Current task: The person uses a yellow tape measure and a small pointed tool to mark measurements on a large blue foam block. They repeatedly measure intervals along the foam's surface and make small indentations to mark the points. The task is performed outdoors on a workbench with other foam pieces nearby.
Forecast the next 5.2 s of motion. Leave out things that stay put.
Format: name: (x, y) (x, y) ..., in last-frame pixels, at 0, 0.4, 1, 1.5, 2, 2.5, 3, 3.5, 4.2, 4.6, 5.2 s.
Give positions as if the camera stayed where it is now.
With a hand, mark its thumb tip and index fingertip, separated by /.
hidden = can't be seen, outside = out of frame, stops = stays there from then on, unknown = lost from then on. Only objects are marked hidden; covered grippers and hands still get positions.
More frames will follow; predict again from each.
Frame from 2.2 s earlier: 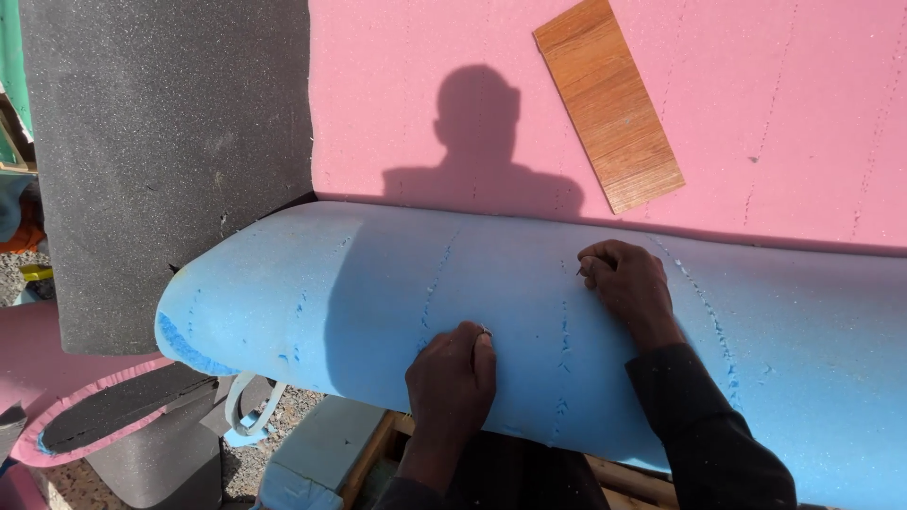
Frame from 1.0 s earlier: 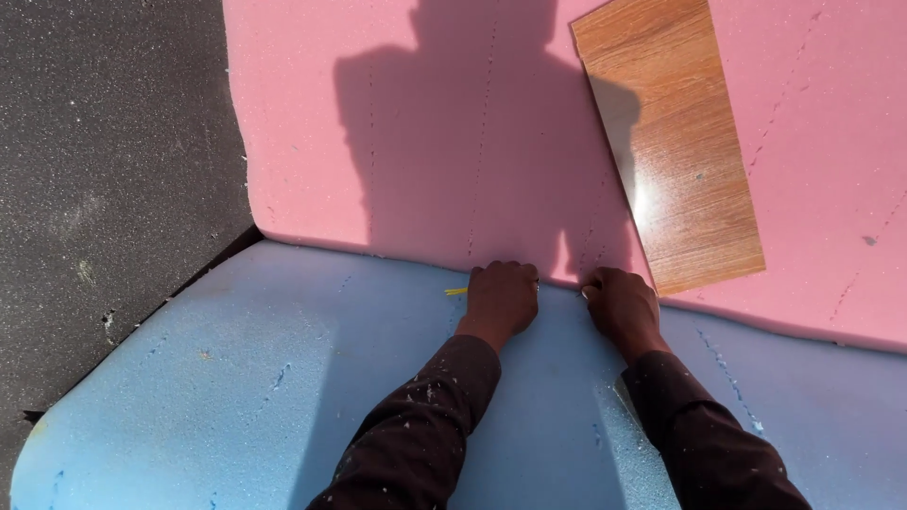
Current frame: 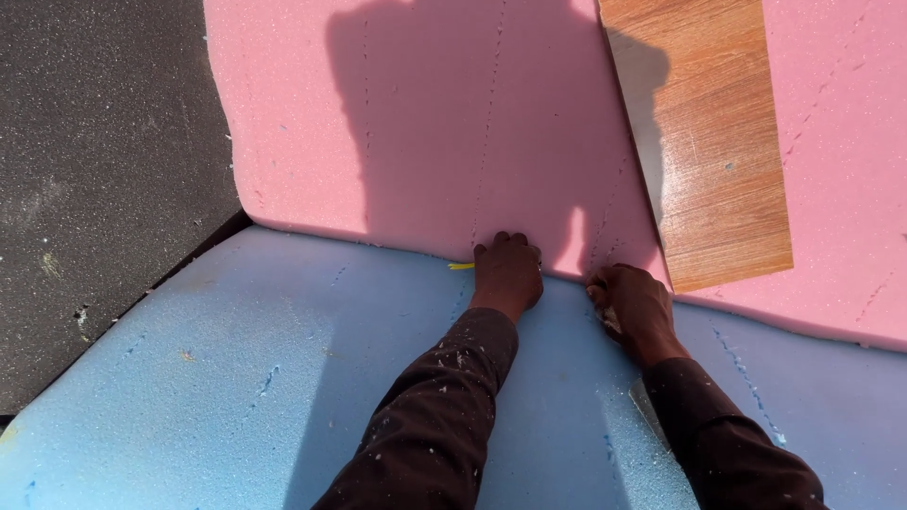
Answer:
yellow tape measure: (512, 265) (512, 264) (509, 265) (508, 264) (509, 264) (508, 264) (509, 264) (519, 463) outside outside outside
small metal nail: (591, 303) (591, 308) (590, 314) (590, 330) (597, 351) (606, 416) (609, 464) (616, 502) outside outside outside
left hand: (525, 275)/(533, 259) (525, 275)/(533, 257) (518, 277)/(529, 266) (518, 277)/(527, 266) (519, 276)/(527, 265) (519, 278)/(527, 265) (521, 273)/(530, 258) (541, 444)/(546, 446) outside outside outside
right hand: (594, 292)/(592, 295) (602, 290)/(600, 293) (599, 306)/(591, 309) (607, 322)/(597, 326) (610, 343)/(603, 346) (627, 409)/(613, 412) (621, 461)/(611, 457) (630, 506)/(623, 498) outside outside outside

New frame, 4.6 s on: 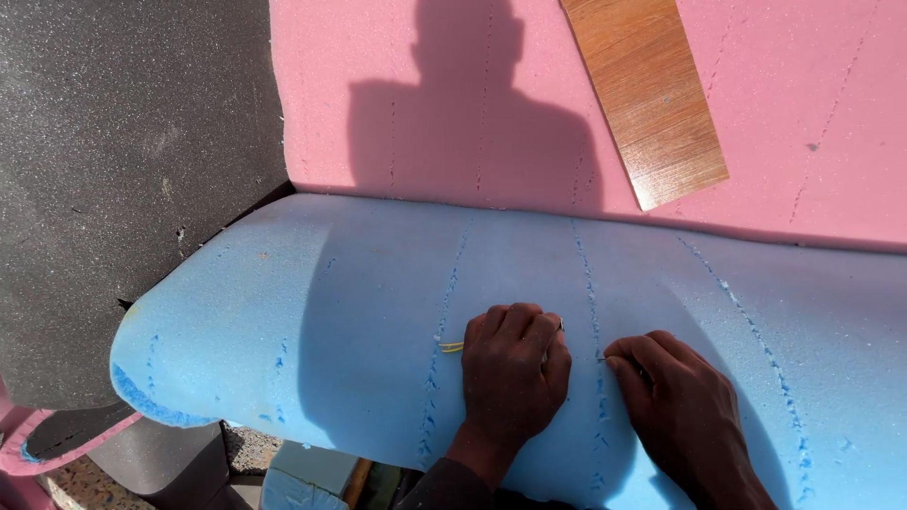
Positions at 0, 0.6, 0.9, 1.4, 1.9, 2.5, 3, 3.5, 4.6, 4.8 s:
yellow tape measure: (540, 354) (540, 354) (541, 357) (545, 356) (550, 335) (777, 263) (760, 236) (685, 226) (678, 223) (678, 223)
small metal nail: (601, 357) (801, 350) (803, 345) (827, 356) (820, 384) (868, 287) (796, 248) (833, 242) (852, 206) (853, 207)
left hand: (558, 335)/(557, 327) (564, 334)/(559, 328) (564, 335)/(558, 329) (568, 336)/(562, 330) (567, 319)/(563, 312) (804, 264)/(794, 249) (787, 236)/(768, 214) (691, 226)/(697, 232) (682, 223)/(689, 230) (681, 224)/(689, 231)
right hand: (617, 361)/(607, 356) (825, 357)/(811, 356) (823, 355)/(811, 352) (844, 359)/(826, 356) (845, 375)/(828, 382) (884, 271)/(859, 285) (790, 227)/(781, 246) (834, 227)/(834, 248) (864, 202)/(856, 216) (863, 198)/(858, 214)

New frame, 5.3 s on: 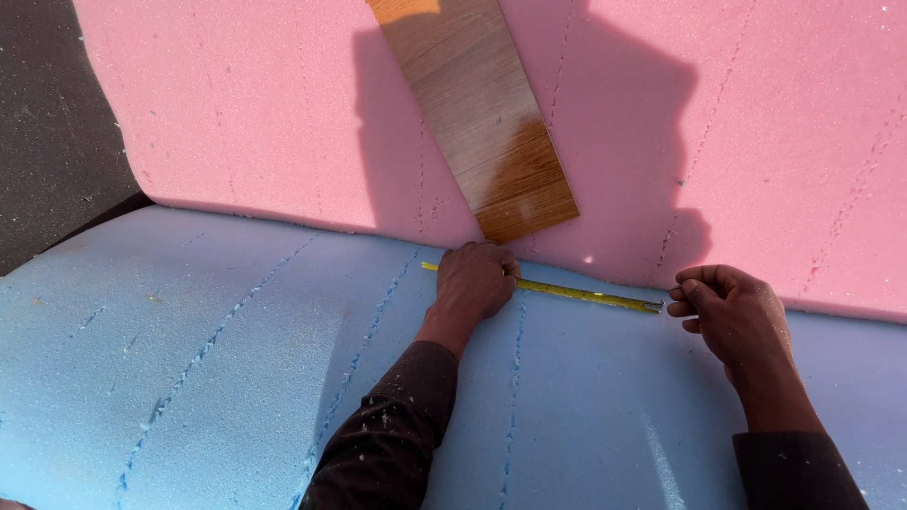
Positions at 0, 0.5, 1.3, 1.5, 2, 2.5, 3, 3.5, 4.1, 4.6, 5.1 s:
small metal nail: (679, 288) (677, 290) (658, 299) (660, 297) (674, 298) (664, 310) (662, 313) (667, 306) stops
right hand: (690, 283)/(677, 280) (685, 283)/(672, 275) (660, 294)/(655, 278) (663, 291)/(659, 279) (696, 289)/(683, 302) (676, 307)/(671, 308) (668, 310)/(671, 315) (681, 304)/(680, 313) (681, 304)/(677, 313) (678, 301)/(679, 306) (684, 304)/(686, 322)

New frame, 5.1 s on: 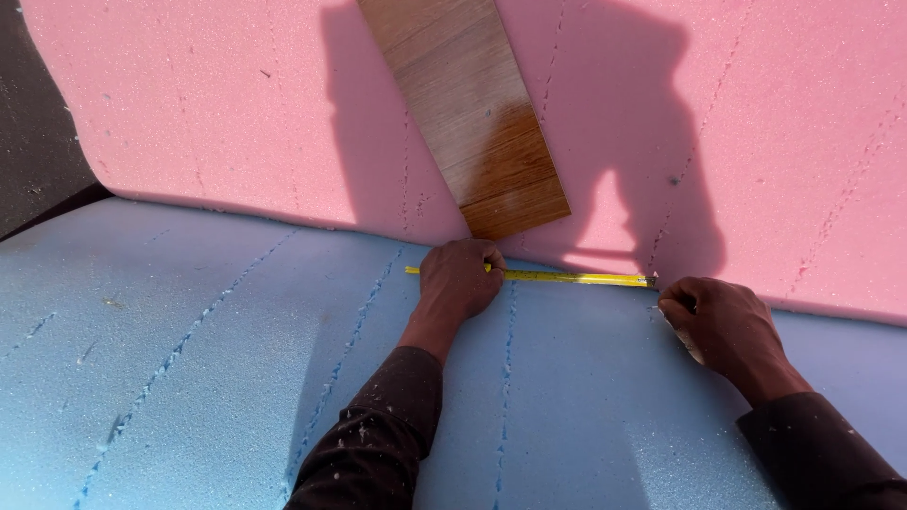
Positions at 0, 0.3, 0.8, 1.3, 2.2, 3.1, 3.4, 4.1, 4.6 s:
yellow tape measure: (488, 269) (489, 268) (472, 373) (459, 421) (465, 425) (464, 425) (466, 425) (477, 333) (477, 333)
small metal nail: (655, 307) (654, 318) (786, 467) (779, 464) (716, 489) (722, 496) outside (723, 401) (680, 379)
left hand: (492, 269)/(503, 275) (495, 269)/(503, 273) (485, 380)/(496, 382) (475, 428)/(484, 432) (481, 429)/(489, 432) (480, 429)/(488, 432) (482, 430)/(489, 431) (482, 337)/(495, 343) (487, 338)/(497, 343)
right hand: (672, 305)/(673, 324) (672, 317)/(669, 331) (812, 470)/(810, 468) (805, 481)/(798, 475) (741, 491)/(720, 480) (754, 506)/(735, 491) outside (750, 408)/(731, 401) (698, 374)/(684, 376)

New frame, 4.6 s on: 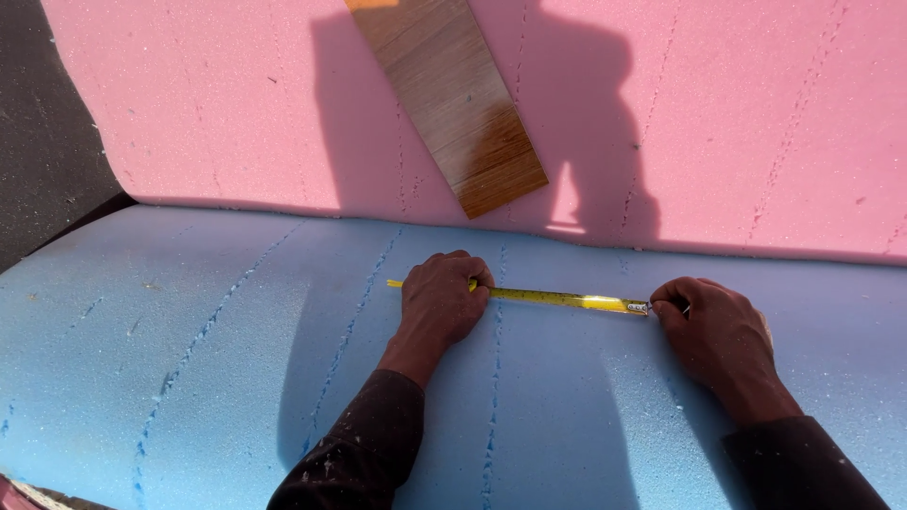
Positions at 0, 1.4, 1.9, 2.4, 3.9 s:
yellow tape measure: (473, 286) (468, 276) (471, 277) (469, 281) (455, 357)
small metal nail: (651, 310) (624, 246) (627, 252) (642, 260) (671, 349)
left hand: (482, 289)/(492, 293) (478, 278)/(486, 280) (480, 280)/(488, 282) (478, 284)/(487, 284) (467, 368)/(478, 364)
right hand: (664, 303)/(654, 309) (632, 245)/(628, 246) (641, 266)/(632, 260) (654, 258)/(648, 264) (694, 346)/(681, 343)

